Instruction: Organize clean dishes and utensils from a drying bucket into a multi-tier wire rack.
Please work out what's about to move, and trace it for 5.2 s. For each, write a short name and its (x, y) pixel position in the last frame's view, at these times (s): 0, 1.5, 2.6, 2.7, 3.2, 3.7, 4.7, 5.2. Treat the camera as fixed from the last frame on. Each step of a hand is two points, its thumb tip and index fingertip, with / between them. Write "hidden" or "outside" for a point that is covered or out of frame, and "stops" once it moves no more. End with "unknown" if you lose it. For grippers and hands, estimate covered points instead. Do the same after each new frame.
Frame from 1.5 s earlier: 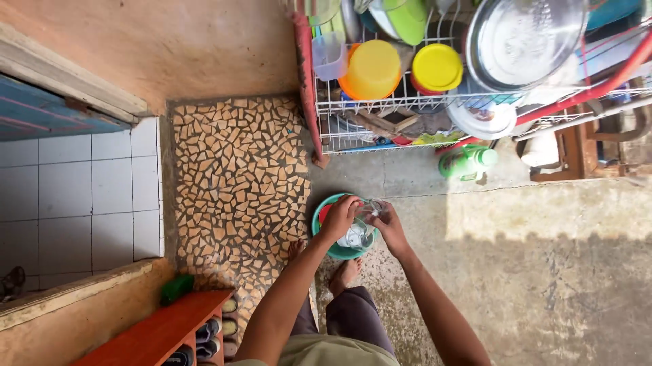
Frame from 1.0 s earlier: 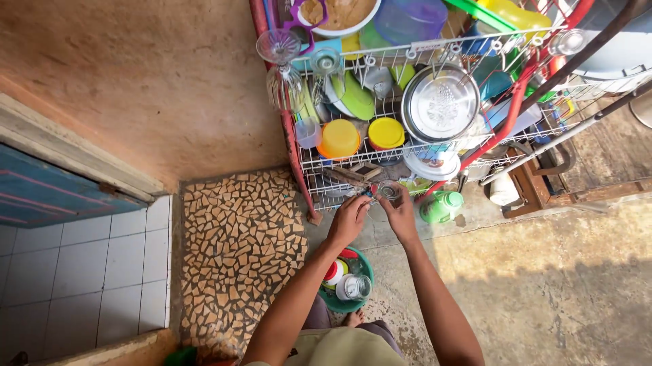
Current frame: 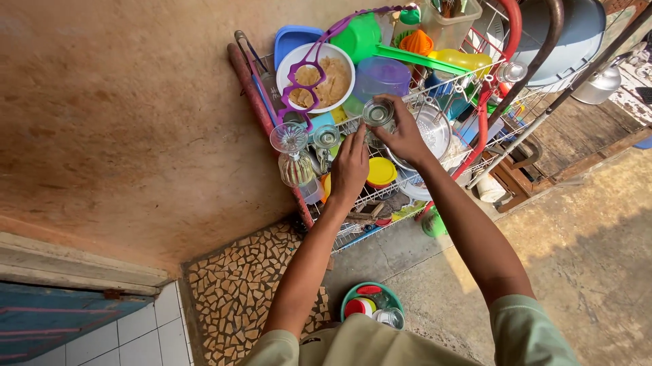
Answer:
clear glass mug: (378, 114) (361, 129) stops
clear glass mug: hidden (381, 302) (381, 302) (381, 302) (381, 302) (377, 301) (377, 300) (392, 225)
left hand: (364, 145)/(364, 124) (369, 236)/(355, 213) (375, 343)/(361, 320) (377, 341)/(363, 319) (375, 334)/(369, 311) (371, 331)/(365, 310) (375, 310)/(374, 290) (391, 240)/(383, 212)
right hand: (376, 129)/(381, 97) (380, 220)/(383, 195) (385, 325)/(384, 301) (387, 323)/(387, 302) (387, 305)/(380, 299) (386, 308)/(380, 296) (370, 305)/(380, 283) (382, 234)/(392, 208)

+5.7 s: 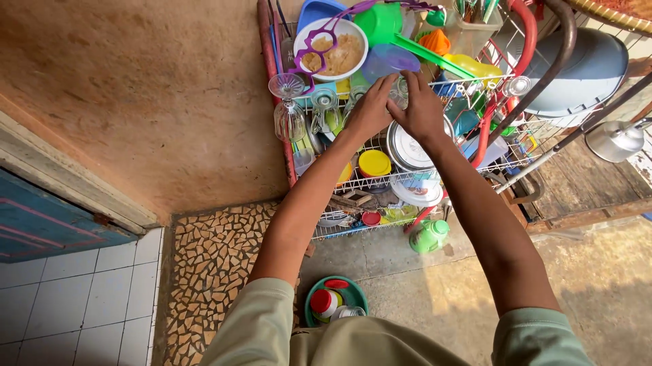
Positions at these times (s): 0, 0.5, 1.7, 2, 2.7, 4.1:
clear glass mug: (398, 93) (384, 97) hidden hidden hidden hidden
left hand: (390, 112)/(396, 73) (376, 114)/(380, 81) (333, 267)/(323, 239) (320, 312)/(308, 288) (332, 353)/(316, 341) (349, 323)/(348, 328)
right hand: (387, 102)/(404, 71) (377, 107)/(389, 78) (353, 261)/(361, 239) (347, 299)/(356, 280) (357, 332)/(362, 310) (354, 329)/(363, 301)

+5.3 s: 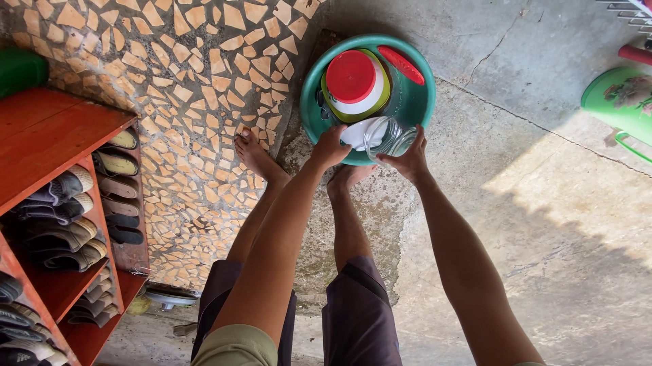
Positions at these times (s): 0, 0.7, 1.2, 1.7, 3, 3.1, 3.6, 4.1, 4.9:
clear glass jar: (390, 139) (398, 170) (370, 310) outside hidden hidden hidden hidden hidden
left hand: (350, 147)/(343, 125) (372, 158)/(368, 160) (344, 282)/(344, 264) unknown
right hand: (378, 159)/(421, 123) (381, 196)/(430, 164) (373, 344)/(419, 284) outside unknown

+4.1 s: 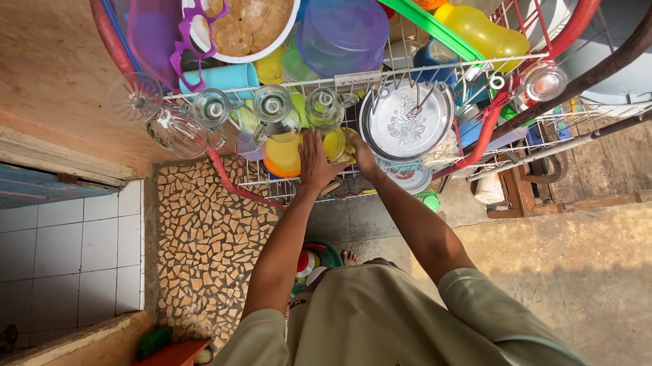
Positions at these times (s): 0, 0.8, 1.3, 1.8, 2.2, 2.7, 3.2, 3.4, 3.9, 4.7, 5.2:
small white bowl: (317, 274) (317, 274) (317, 274) (317, 274) (317, 274) (317, 274) (317, 274) (317, 274) (319, 282) (301, 291) (295, 305)
round yellow lid: (340, 145) (355, 139) (353, 137) (359, 141) stops
left hand: (348, 165)/(317, 129) (347, 165)/(319, 131) (350, 166)/(322, 134) (320, 213)/(309, 187) (278, 297)/(264, 277) (278, 349)/(265, 336) (302, 334)/(295, 330) (313, 315)/(305, 310) (320, 289)/(305, 287) (296, 294)/(284, 291) (281, 315)/(268, 302)
right hand: (352, 135)/(344, 130) (347, 156)/(356, 134) (358, 159)/(359, 147) (338, 204)/(344, 180) (316, 255)/(317, 237) (325, 307)/(327, 293) (330, 307)/(332, 290) (333, 296)/(334, 279) (322, 285)/(322, 269) (303, 291)/(313, 276) (304, 296)/(316, 290)

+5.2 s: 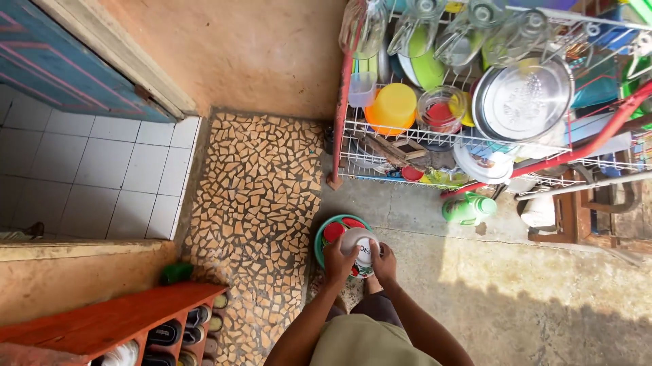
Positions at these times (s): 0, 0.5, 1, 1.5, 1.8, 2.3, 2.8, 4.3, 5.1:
small white bowl: (360, 247) (383, 192) (398, 94) (385, 107) (388, 104) (396, 102) (403, 103) (407, 115) (407, 115)
left hand: (360, 244)/(347, 231) (383, 193)/(365, 179) (402, 90)/(379, 82) (397, 99)/(373, 93) (403, 99)/(373, 95) (408, 103)/(377, 94) (414, 107)/(383, 95) (328, 279)/(319, 274) (339, 239)/(318, 238)
right hand: (373, 239)/(379, 240) (397, 184)/(404, 186) (413, 78)/(425, 76) (397, 96)/(397, 96) (405, 95)/(402, 89) (461, 97)/(469, 91) (473, 96)/(485, 86) (364, 259)/(368, 251) (346, 237)/(347, 232)

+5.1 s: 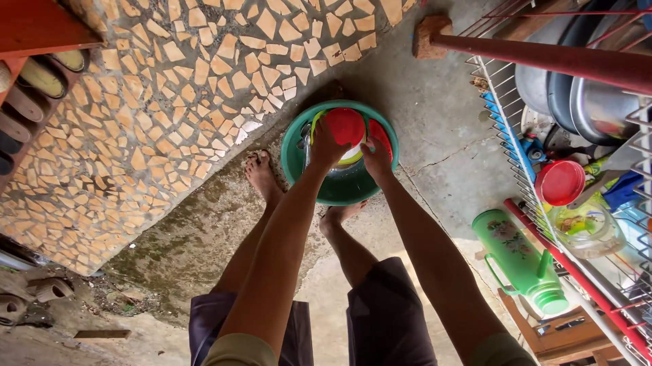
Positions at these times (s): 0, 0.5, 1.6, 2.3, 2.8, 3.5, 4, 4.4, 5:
red plastic jar lid: (343, 127) (352, 182) hidden hidden hidden hidden hidden hidden hidden
left hand: (351, 144)/(323, 112) (337, 166)/(332, 169) unknown
right hand: (362, 144)/(368, 136) (368, 171)/(370, 188) unknown

